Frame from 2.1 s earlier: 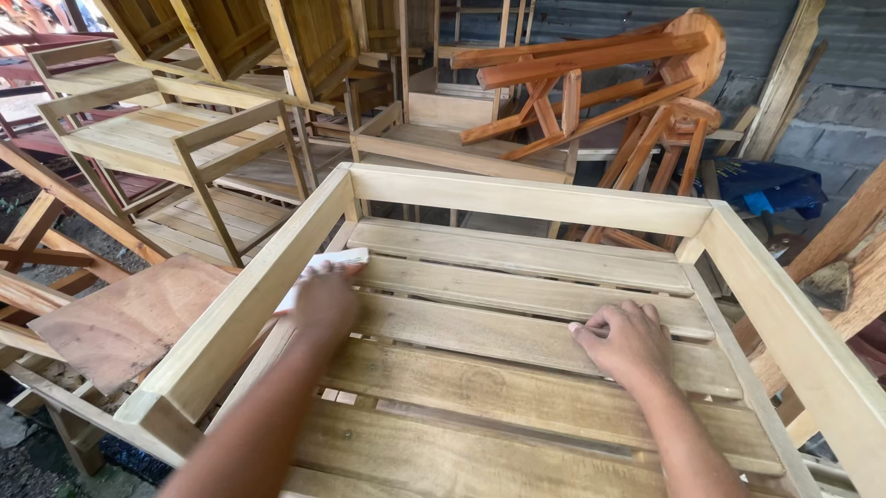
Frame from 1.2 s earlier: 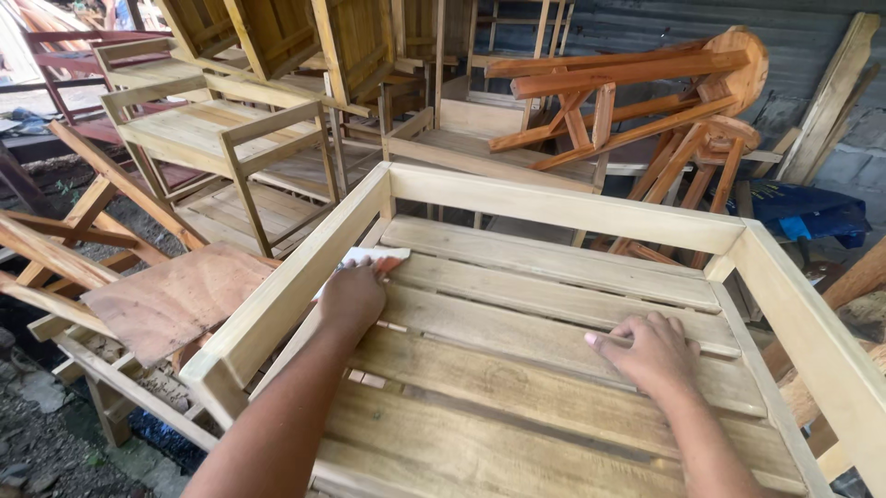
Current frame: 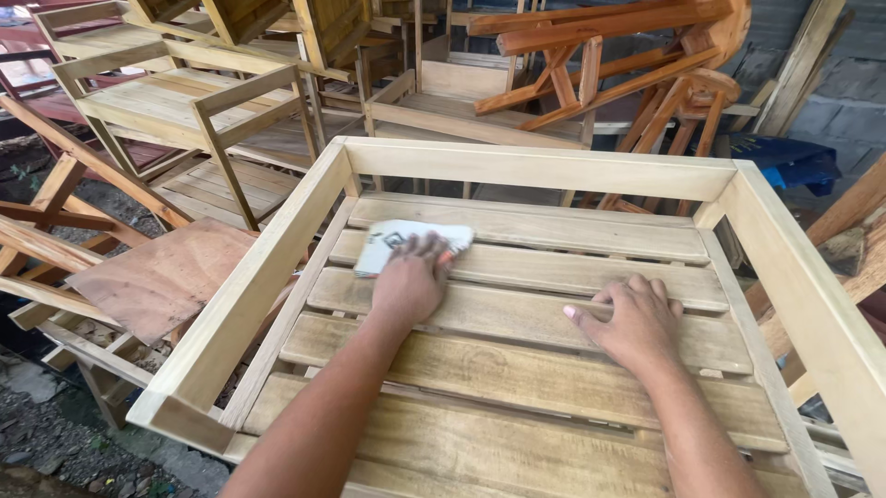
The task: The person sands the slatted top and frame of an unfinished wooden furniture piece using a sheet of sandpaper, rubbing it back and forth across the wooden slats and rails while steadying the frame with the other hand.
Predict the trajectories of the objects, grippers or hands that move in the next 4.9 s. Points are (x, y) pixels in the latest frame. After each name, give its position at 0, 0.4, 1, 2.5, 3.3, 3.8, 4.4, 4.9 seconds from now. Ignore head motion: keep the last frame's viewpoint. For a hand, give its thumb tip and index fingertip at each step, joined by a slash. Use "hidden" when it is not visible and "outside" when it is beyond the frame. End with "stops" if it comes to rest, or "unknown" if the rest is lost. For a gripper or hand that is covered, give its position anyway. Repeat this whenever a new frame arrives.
folded white and orange sandpaper: (411, 248) (423, 257) (460, 290) (426, 298) (546, 258) (576, 289) (531, 281) (500, 279)
left hand: (445, 257)/(440, 238) (456, 267)/(460, 258) (492, 299)/(487, 271) (454, 305)/(444, 304) (422, 286)/(401, 260) (350, 291)/(343, 280) (335, 294)/(329, 286) (324, 309)/(317, 288)
right hand: (562, 317)/(595, 311) (559, 316)/(590, 321) (562, 311)/(590, 318) (563, 317)/(586, 321) (570, 286)/(557, 257) (549, 329)/(537, 308) (514, 306)/(490, 293) (493, 322)/(469, 306)

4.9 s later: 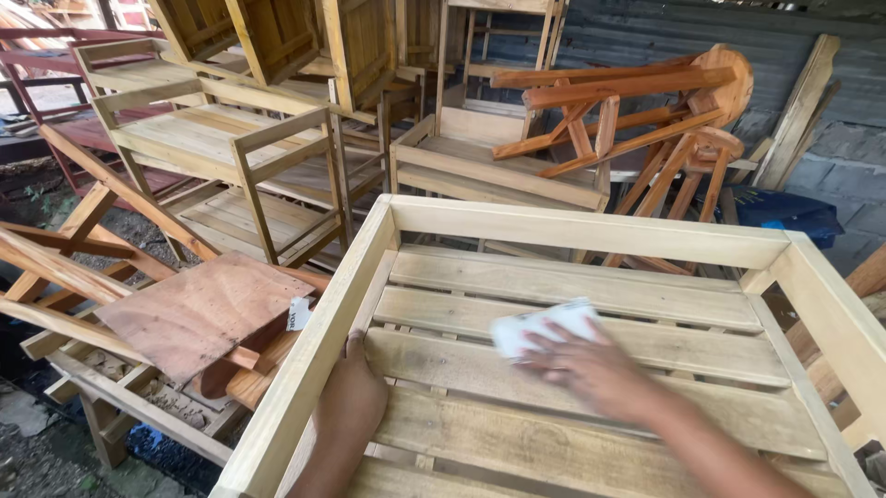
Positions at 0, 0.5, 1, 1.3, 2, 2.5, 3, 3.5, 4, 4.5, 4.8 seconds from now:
folded white and orange sandpaper: (547, 329) (446, 307) (449, 307) (443, 304) (433, 304) (507, 317) (621, 332) (647, 336) (558, 322) (576, 320) (401, 320)
left hand: (367, 354)/(358, 330) (372, 356)/(361, 335) (370, 362)/(361, 338) (371, 356)/(359, 333) (373, 359)/(363, 339) (380, 362)/(366, 339) (376, 362)/(364, 342) (376, 358)/(362, 344) (389, 355)/(363, 332) (571, 335)/(565, 320) (426, 334)/(445, 312)
right hand: (542, 374)/(513, 355) (434, 344)/(415, 334) (441, 337)/(430, 306) (432, 339)/(416, 334) (421, 339)/(410, 320) (512, 346)/(508, 328) (615, 360)/(606, 316) (644, 366)/(636, 329) (551, 357)/(546, 344) (630, 346)/(608, 344) (695, 380)/(701, 340)

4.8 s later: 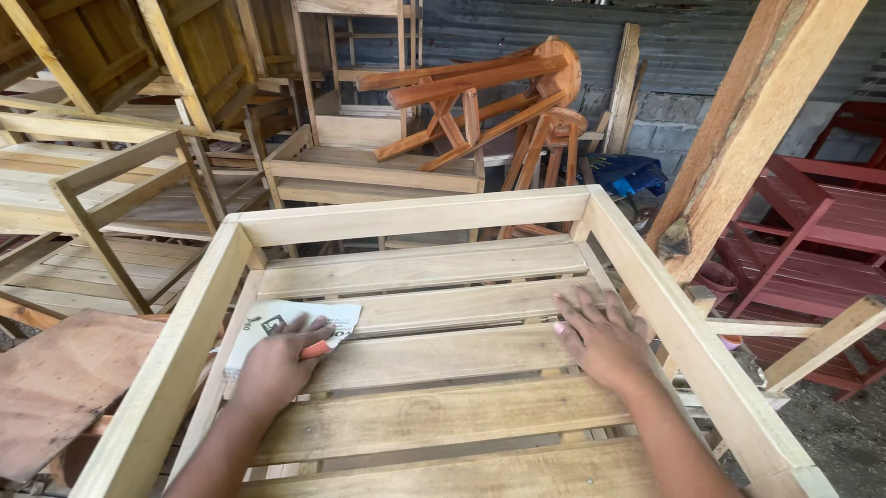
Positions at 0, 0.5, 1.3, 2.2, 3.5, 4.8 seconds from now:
folded white and orange sandpaper: (288, 338) (375, 315) (348, 313) (405, 289) (526, 295) (543, 287)
left hand: (317, 346)/(334, 319) (397, 348)/(402, 333) (383, 337)/(388, 325) (424, 317)/(432, 300) (552, 323)/(569, 296) (578, 307)/(584, 283)
right hand: (560, 326)/(562, 291) (576, 325)/(601, 292) (574, 330)/(596, 293) (566, 347)/(597, 298) (567, 349)/(621, 282) (583, 347)/(626, 294)

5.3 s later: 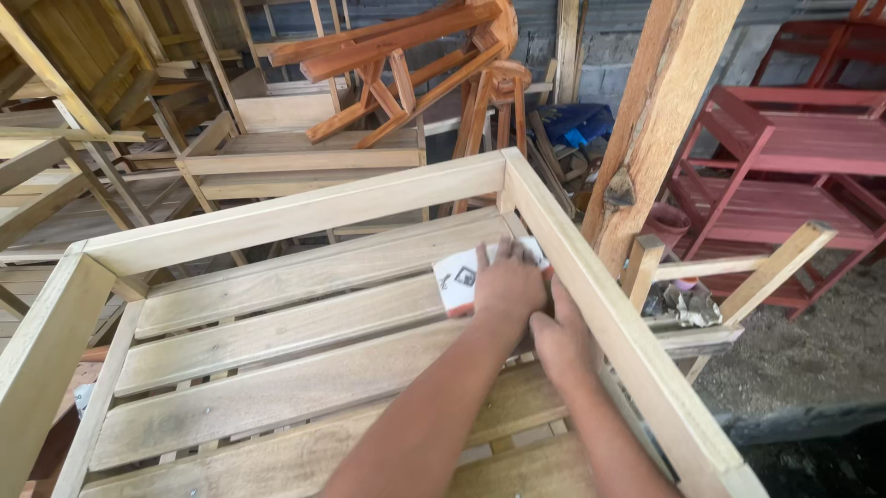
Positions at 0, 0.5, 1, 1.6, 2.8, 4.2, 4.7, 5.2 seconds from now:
folded white and orange sandpaper: (487, 275) (485, 298) (234, 350) (302, 339) (137, 397) (298, 395) (189, 434) (133, 453)
left hand: (534, 282)/(526, 257) (525, 324)/(533, 290) (286, 352)/(294, 345) (340, 336)/(331, 306) (191, 378)/(198, 369) (328, 407)/(323, 394) (238, 433)/(234, 432) (181, 435)/(187, 429)
right hand: (535, 318)/(553, 269) (551, 289)/(552, 281) (494, 307)/(533, 270) (420, 302)/(425, 268) (423, 306)/(424, 268) (433, 357)/(415, 326) (449, 366)/(439, 326) (442, 376)/(433, 337)

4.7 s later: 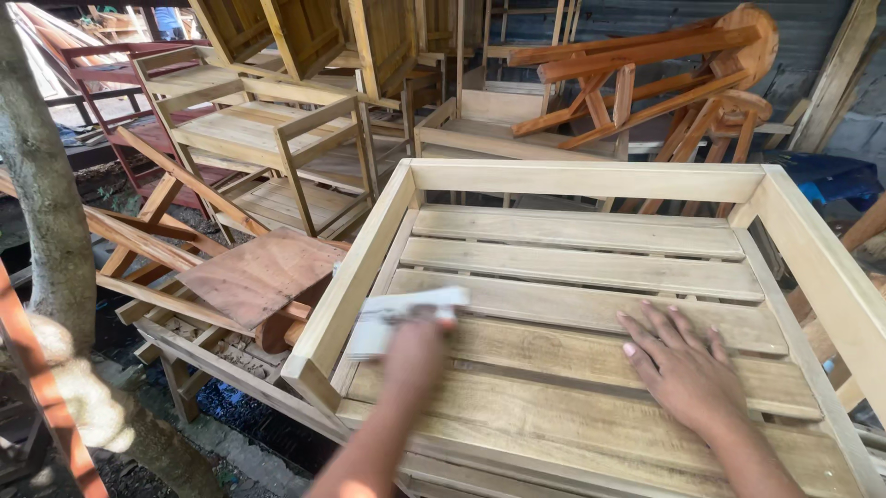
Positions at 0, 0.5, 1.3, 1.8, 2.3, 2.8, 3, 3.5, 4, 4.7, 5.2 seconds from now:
folded white and orange sandpaper: (401, 318) (378, 311) (437, 320) (585, 333) (539, 321) (397, 297) (530, 303) (540, 302) (625, 311) (677, 315) (661, 311)
left hand: (431, 332)/(427, 331) (408, 312)/(408, 312) (462, 336)/(459, 322) (612, 366)/(624, 344) (582, 340)/(570, 338) (430, 320)/(433, 301) (551, 337)/(555, 319) (553, 341)/(554, 334) (649, 353)/(650, 344) (704, 366)/(722, 362) (698, 361)/(714, 361)
right hand: (625, 346)/(620, 311) (620, 350)/(615, 317) (607, 351)/(602, 321) (689, 365)/(700, 341) (700, 378)/(733, 351) (713, 379)/(747, 351) (707, 382)/(743, 353) (742, 385)/(794, 338) (768, 404)/(814, 342) (766, 396)/(813, 366) (764, 400)/(816, 369)

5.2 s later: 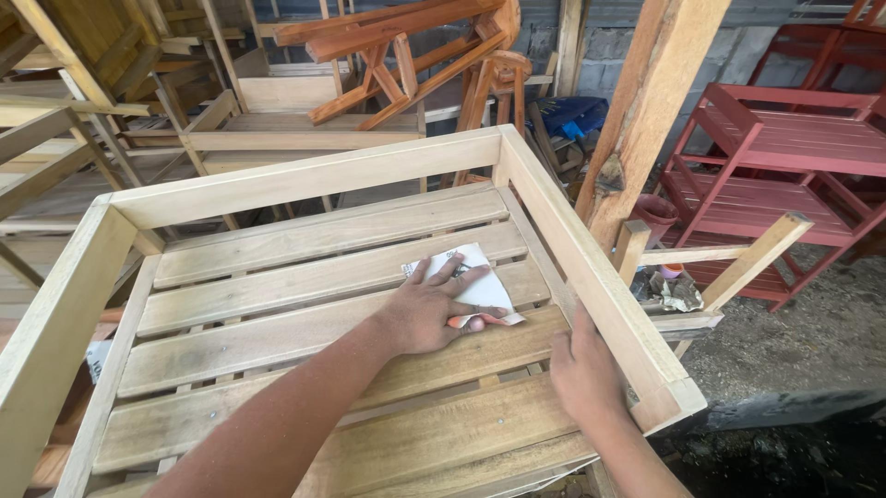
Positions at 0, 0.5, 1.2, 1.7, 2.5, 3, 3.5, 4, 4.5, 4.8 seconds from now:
folded white and orange sandpaper: (462, 286) (463, 283) (325, 322) (402, 302) (478, 304) (454, 299) (485, 291) (487, 280) (490, 286) (216, 353)
left hand: (500, 325)/(516, 316) (489, 315)/(502, 311) (358, 347)/(367, 332) (438, 329)/(446, 315) (512, 335)/(539, 316) (508, 316)/(509, 290) (523, 321)/(526, 289) (524, 307)/(526, 294) (516, 319)/(532, 290) (250, 362)/(231, 319)
right hand: (560, 336)/(588, 294) (557, 341)/(593, 288) (553, 338)/(589, 272) (554, 343)/(594, 272) (560, 332)/(588, 273) (553, 336)/(591, 271) (553, 342)/(588, 281) (550, 342)/(587, 278) (554, 335)/(580, 278) (543, 328)/(544, 288)

